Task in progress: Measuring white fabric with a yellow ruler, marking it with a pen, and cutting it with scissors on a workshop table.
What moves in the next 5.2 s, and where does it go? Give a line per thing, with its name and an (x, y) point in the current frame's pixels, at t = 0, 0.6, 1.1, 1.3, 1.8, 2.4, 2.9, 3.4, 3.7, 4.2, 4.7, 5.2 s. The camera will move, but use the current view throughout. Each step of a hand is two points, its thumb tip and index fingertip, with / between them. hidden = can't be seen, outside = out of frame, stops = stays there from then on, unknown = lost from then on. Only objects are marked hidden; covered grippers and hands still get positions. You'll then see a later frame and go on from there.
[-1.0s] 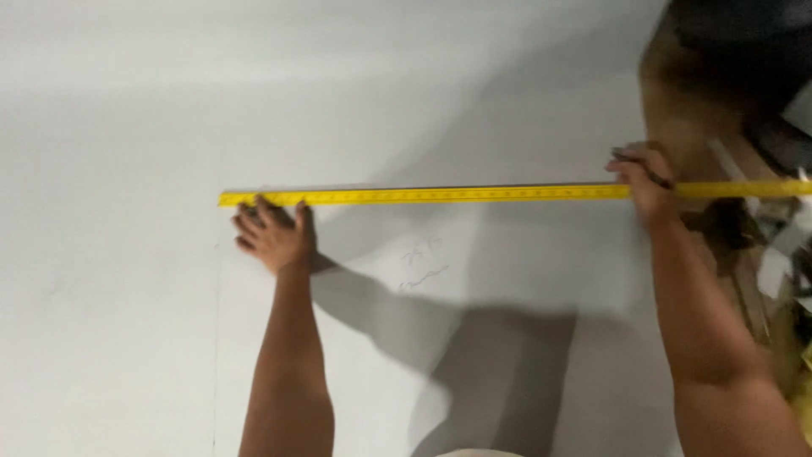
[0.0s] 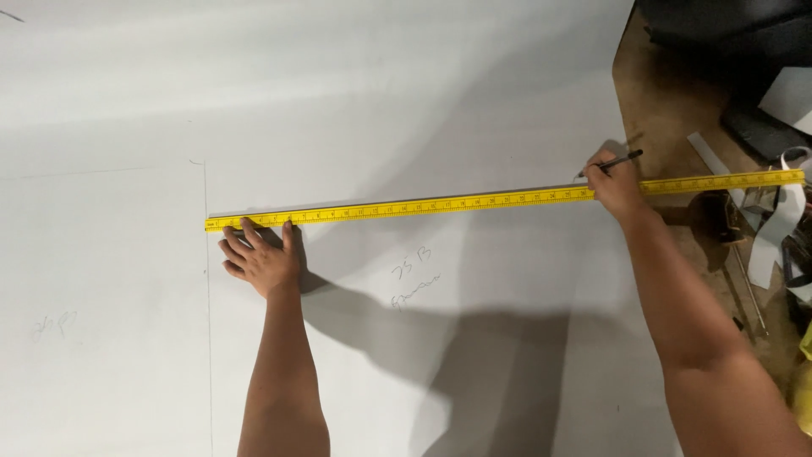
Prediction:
long yellow ruler: (505, 199) (514, 234) (560, 398) (561, 406) (566, 404) (558, 367) (559, 328) (565, 334) (566, 357) (603, 350) (597, 334) (600, 312)
dark pen: (612, 163) (628, 318) outside outside outside outside (577, 133) (619, 193) outside outside (700, 424) (599, 149)
left hand: (289, 223)/(244, 223) (290, 229)/(240, 223) (565, 347)/(570, 299) (563, 349)/(558, 294) (564, 346)/(557, 294) (555, 352)/(553, 288) (567, 363)/(560, 302) (568, 364)/(566, 304) (567, 364)/(557, 298) (607, 345)/(590, 279) stops
right hand: (589, 168)/(585, 175) (612, 296)/(631, 286) outside outside outside outside (560, 128)/(549, 139) (610, 180)/(611, 177) outside outside (697, 414)/(694, 394) (594, 141)/(583, 139)

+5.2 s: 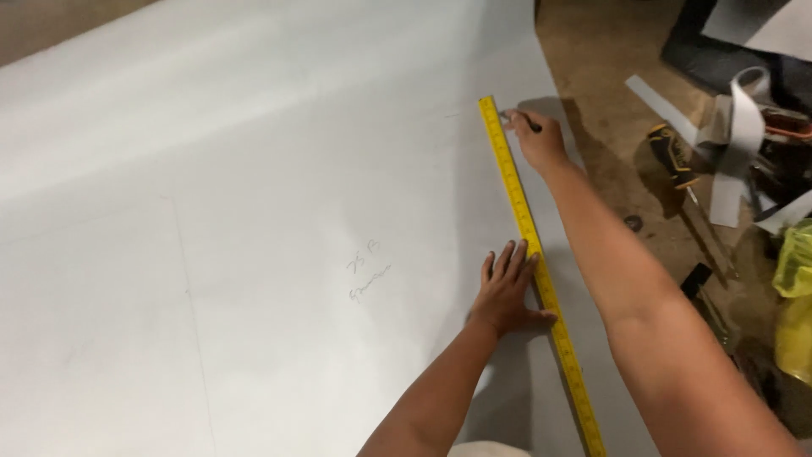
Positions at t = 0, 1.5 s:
left hand: (555, 320)/(536, 255) outside

